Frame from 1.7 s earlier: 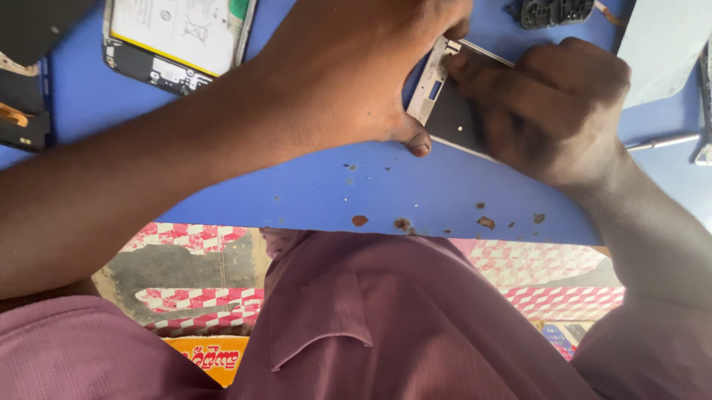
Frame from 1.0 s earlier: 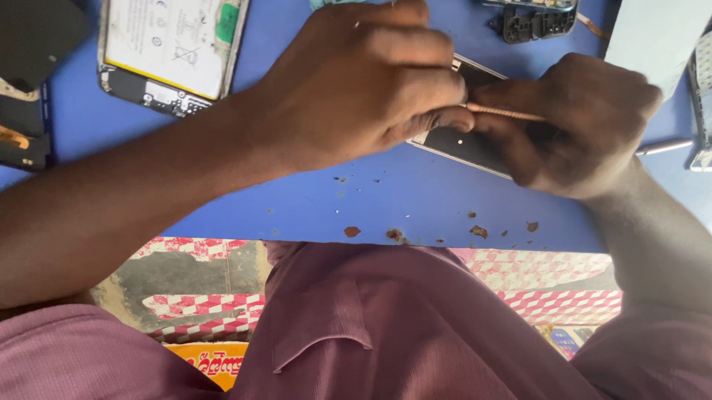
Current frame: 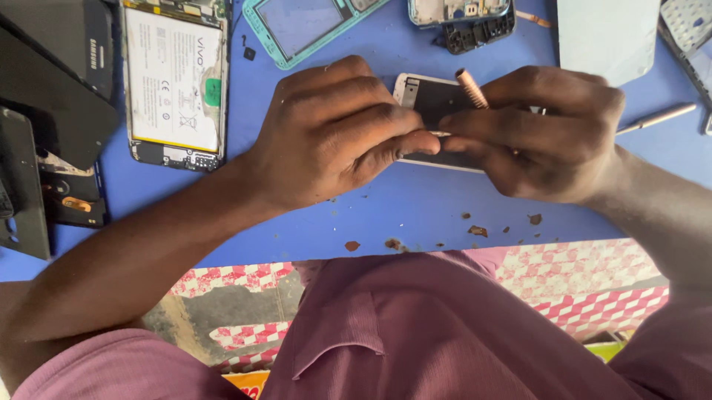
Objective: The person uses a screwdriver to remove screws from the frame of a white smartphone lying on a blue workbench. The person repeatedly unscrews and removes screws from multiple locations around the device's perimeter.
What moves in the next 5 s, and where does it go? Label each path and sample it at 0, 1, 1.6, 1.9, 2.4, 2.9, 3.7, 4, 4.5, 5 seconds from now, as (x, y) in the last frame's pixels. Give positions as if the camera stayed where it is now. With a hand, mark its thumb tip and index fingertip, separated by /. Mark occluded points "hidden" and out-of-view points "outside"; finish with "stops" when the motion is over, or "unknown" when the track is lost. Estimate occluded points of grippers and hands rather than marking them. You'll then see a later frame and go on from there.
copper precision screwdriver: (476, 94) (470, 112) (468, 119) (471, 136) (484, 126) (475, 135) (476, 109) (478, 108) (484, 100) (482, 103)
left hand: (430, 152)/(410, 127) (412, 132)/(420, 109) (413, 133)/(412, 111) (410, 147)/(419, 135) (415, 150)/(416, 130) (404, 153)/(418, 134) (406, 137)/(402, 117) (403, 138)/(398, 121) (396, 132)/(394, 116) (394, 130)/(396, 114)
right hand: (450, 139)/(453, 118) (479, 119)/(481, 88) (468, 127)/(457, 103) (460, 143)/(455, 120) (489, 119)/(493, 101) (483, 120)/(489, 106) (489, 107)/(498, 89) (497, 104)/(503, 90) (517, 96)/(528, 79) (512, 98)/(523, 84)

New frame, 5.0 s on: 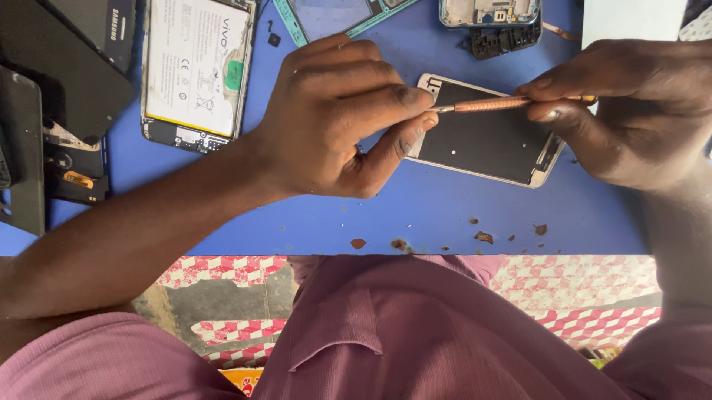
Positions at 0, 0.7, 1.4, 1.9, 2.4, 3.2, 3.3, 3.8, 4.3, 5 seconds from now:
copper precision screwdriver: (510, 103) (505, 110) (504, 101) (505, 102) (505, 102) (505, 116) (505, 114) (510, 106) (506, 96) (558, 33)
left hand: (420, 124)/(425, 108) (414, 132)/(433, 117) (417, 126)/(415, 115) (420, 127)/(419, 115) (425, 129)/(416, 122) (419, 134)/(408, 128) (420, 134)/(412, 126) (427, 124)/(424, 111) (432, 119)/(419, 109) (421, 124)/(420, 74)
right hand: (537, 102)/(550, 88) (531, 99)/(537, 88) (547, 106)/(565, 81) (555, 107)/(574, 83) (554, 101)/(572, 81) (558, 118)/(576, 94) (557, 116)/(575, 95) (549, 120)/(566, 88) (542, 94)/(549, 78) (607, 44)/(598, 41)

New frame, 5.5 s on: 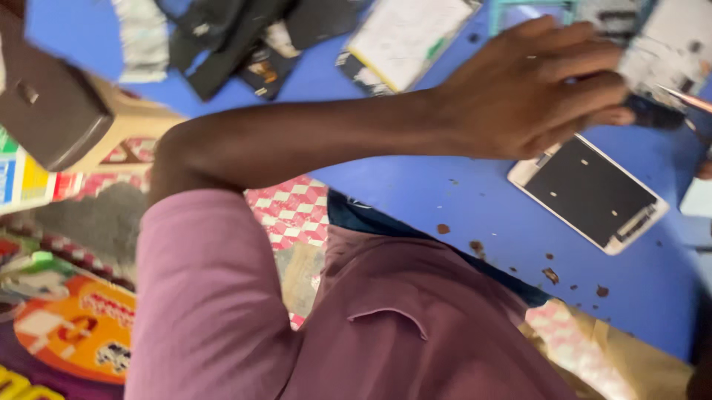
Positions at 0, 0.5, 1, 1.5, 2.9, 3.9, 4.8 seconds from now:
copper precision screwdriver: (655, 134) (621, 147) (588, 159) (586, 165) (592, 160) stops
left hand: (596, 134)/(594, 105) (212, 90)/(193, 76) (406, 160)/(386, 155) (548, 212)/(532, 204) (489, 172)/(474, 159) (478, 173)/(467, 162) (282, 98)/(255, 92)

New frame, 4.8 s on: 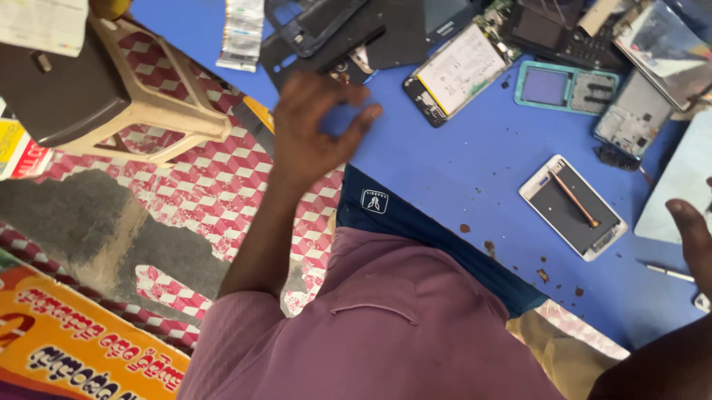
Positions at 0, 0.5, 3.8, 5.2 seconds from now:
left hand: (375, 107)/(360, 98) (300, 48)/(277, 27) (684, 45)/(705, 51) (620, 137)/(649, 147)
right hand: (678, 211)/(698, 213) (659, 234)/(694, 219) (633, 161)/outside outside

